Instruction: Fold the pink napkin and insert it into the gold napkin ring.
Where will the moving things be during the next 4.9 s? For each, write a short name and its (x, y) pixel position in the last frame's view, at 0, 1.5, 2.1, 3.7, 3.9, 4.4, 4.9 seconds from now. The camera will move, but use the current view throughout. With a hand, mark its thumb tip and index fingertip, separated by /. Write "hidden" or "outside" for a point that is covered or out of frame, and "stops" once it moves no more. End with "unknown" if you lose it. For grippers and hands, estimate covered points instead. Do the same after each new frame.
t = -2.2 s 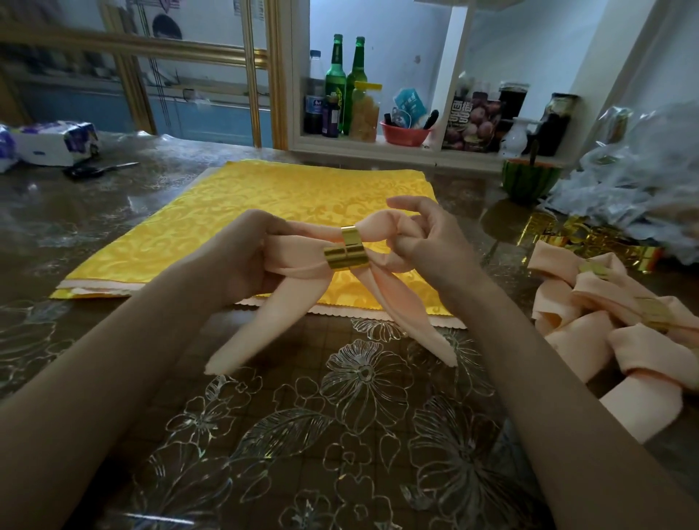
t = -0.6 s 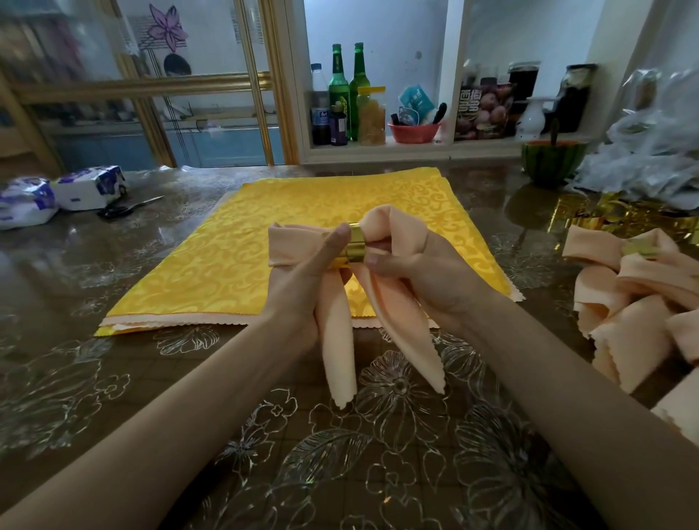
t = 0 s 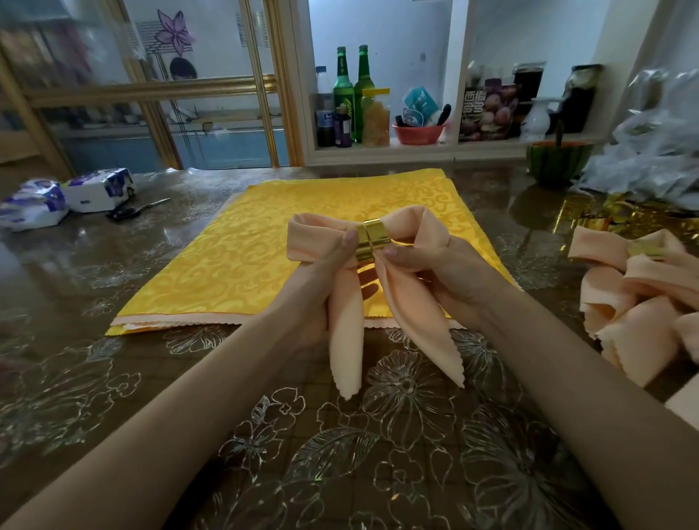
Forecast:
pink napkin folded into a bow: (371, 257) (382, 250) (383, 231) (504, 242) (643, 281) (694, 350) (695, 329)
gold napkin ring: (372, 236) (389, 220) (392, 204) (544, 201) outside outside outside
left hand: (361, 229)/(373, 238) (386, 264)/(387, 262) (361, 249)/(365, 242) (566, 203)/(564, 212) outside outside outside
right hand: (382, 249)/(380, 235) (373, 244)/(377, 241) (384, 231)/(390, 224) (585, 216)/(580, 195) outside outside outside

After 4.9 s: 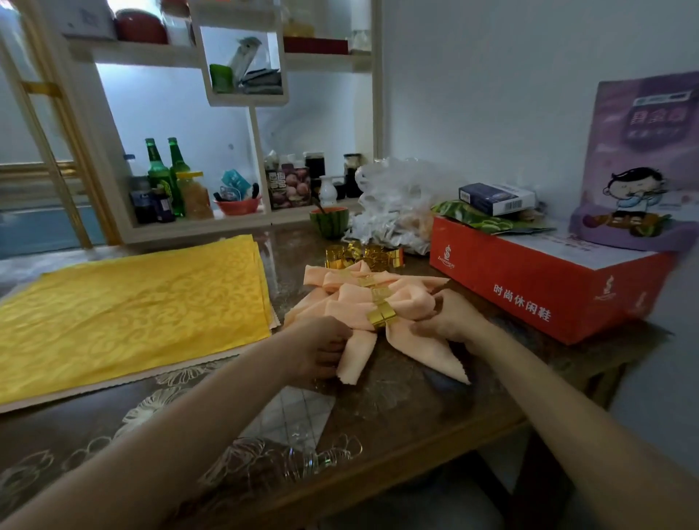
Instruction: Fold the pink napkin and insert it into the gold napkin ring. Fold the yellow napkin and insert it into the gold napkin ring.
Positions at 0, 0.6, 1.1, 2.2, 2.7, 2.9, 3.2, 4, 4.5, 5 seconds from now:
pink napkin folded into a bow: (388, 322) (404, 319) stops
yellow patterned napkin: (137, 306) (137, 306) (122, 313) (118, 316) (49, 378) (14, 449) (63, 382) (55, 378) (37, 390) (31, 375)
left hand: (355, 339)/(349, 340) (187, 340)/(183, 329) (179, 356)/(180, 331) (104, 336)/(109, 362) outside unknown
right hand: (409, 331)/(416, 307) (327, 298)/(318, 272) (188, 358)/(193, 331) (192, 350)/(198, 317) (148, 376)/(139, 374) (93, 448)/(87, 448) (87, 329)/(98, 306) (28, 391)/(53, 359) (54, 421)/(23, 400) (98, 386)/(66, 375)

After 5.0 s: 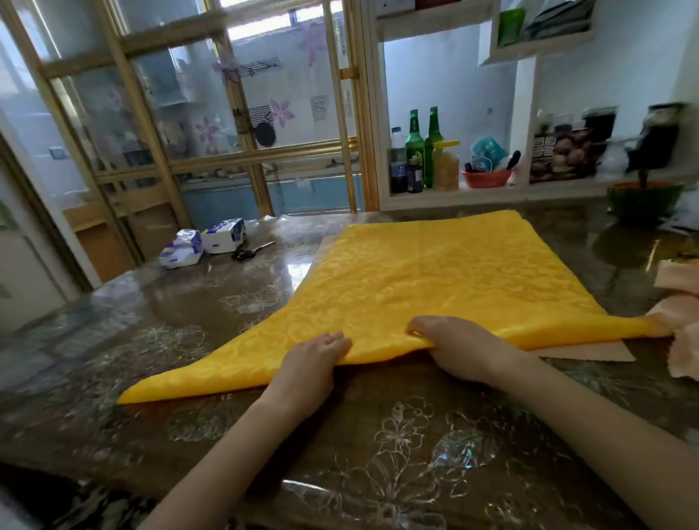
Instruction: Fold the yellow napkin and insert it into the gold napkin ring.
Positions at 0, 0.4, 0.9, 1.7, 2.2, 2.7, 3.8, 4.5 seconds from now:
yellow patterned napkin: (377, 317) (390, 359) (403, 408) (406, 406) (438, 408) (406, 417) (354, 414) (380, 400)
left hand: (316, 358)/(354, 321) (292, 407)/(343, 373) (407, 407)/(383, 358) (409, 398)/(402, 351) (491, 468)/(443, 371) (481, 437)/(461, 361) (227, 368)/(221, 341) (349, 318)/(336, 312)
right hand: (437, 345)/(406, 326) (519, 390)/(465, 373) (425, 426)/(414, 368) (417, 410)/(409, 359) (540, 436)/(515, 379) (622, 409)/(561, 347) (361, 387)/(358, 355) (386, 308)/(386, 284)

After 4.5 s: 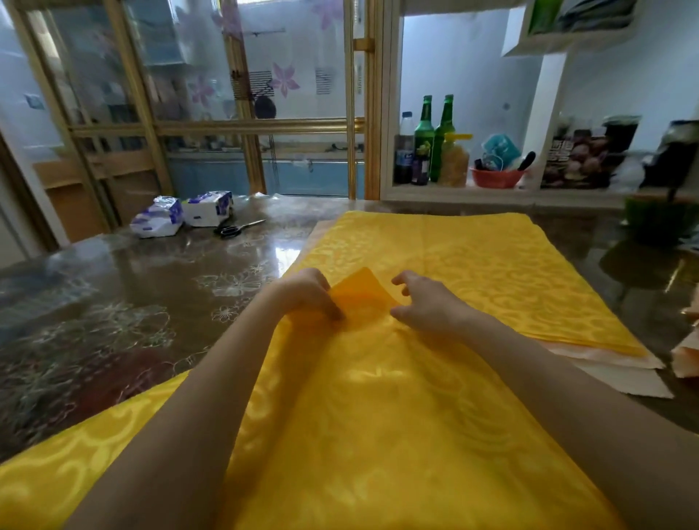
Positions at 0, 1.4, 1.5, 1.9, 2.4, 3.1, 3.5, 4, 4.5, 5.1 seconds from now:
yellow patterned napkin: (371, 410) (363, 420) (364, 420) (368, 425) (367, 428) (367, 431) (360, 437) (358, 440) (357, 438) (364, 448)
left hand: (344, 312)/(330, 304) (340, 309)/(348, 305) (340, 308)/(349, 304) (358, 307)/(350, 311) (359, 320)/(351, 314) (345, 329)/(351, 320) (344, 327)/(348, 325) (349, 328)/(338, 324) (339, 331)/(339, 323) (344, 353)/(340, 345)
right hand: (388, 305)/(390, 277) (375, 305)/(371, 297) (379, 307)/(370, 297) (392, 307)/(377, 307) (372, 296)/(378, 309) (395, 319)/(383, 317) (383, 306)/(365, 310) (336, 338)/(338, 310) (373, 324)/(369, 320) (368, 344)/(371, 345)

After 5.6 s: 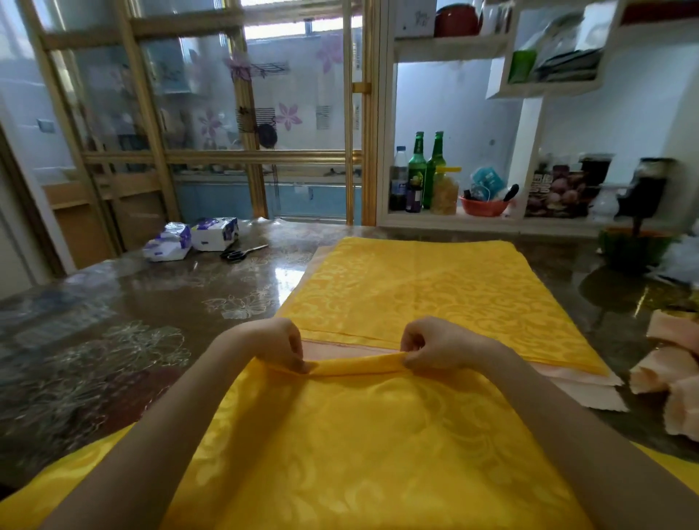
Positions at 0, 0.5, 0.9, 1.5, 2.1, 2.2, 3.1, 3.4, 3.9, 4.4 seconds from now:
yellow patterned napkin: (360, 448) (381, 430) (387, 436) (392, 443) (394, 447) (393, 457) (390, 451) (388, 455) (354, 449) (395, 443)
left hand: (314, 370)/(302, 362) (324, 344)/(341, 339) (362, 351)/(357, 348) (360, 366)/(371, 359) (392, 373)/(370, 369) (391, 375)/(370, 369) (393, 383)/(385, 385) (384, 382)/(390, 357) (377, 390)/(379, 351) (366, 382)/(379, 374)
right hand: (400, 358)/(398, 353) (450, 354)/(431, 352) (432, 356)/(434, 357) (451, 371)/(436, 370) (394, 377)/(390, 356) (382, 403)/(381, 357) (432, 405)/(420, 398) (398, 378)/(410, 381) (373, 430)/(376, 365) (453, 412)/(439, 384)

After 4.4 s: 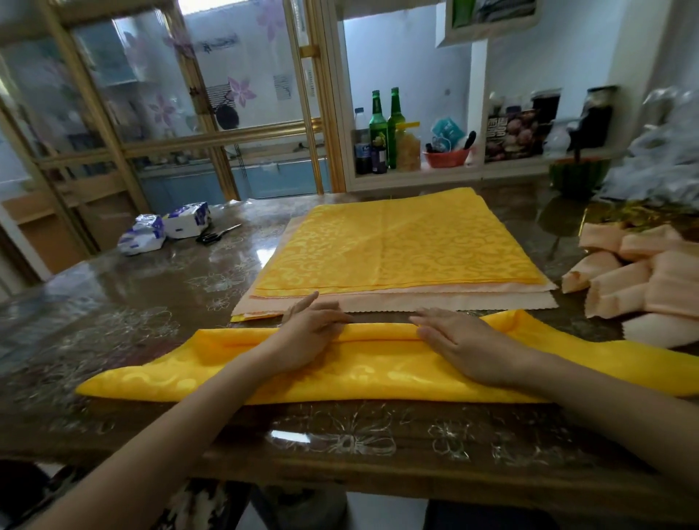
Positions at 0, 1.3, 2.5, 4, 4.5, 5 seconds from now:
yellow patterned napkin: (371, 363) (354, 373) (383, 376) (390, 346) (396, 362) (401, 366)
left hand: (341, 319)/(353, 312) (346, 336)/(354, 314) (344, 364)/(352, 342) (414, 329)/(426, 322) unknown
right hand: (413, 327)/(404, 310) (365, 349)/(357, 320) (413, 362)/(404, 344) (538, 331)/(546, 320) (399, 376)/(404, 367) (422, 342)/(411, 324)

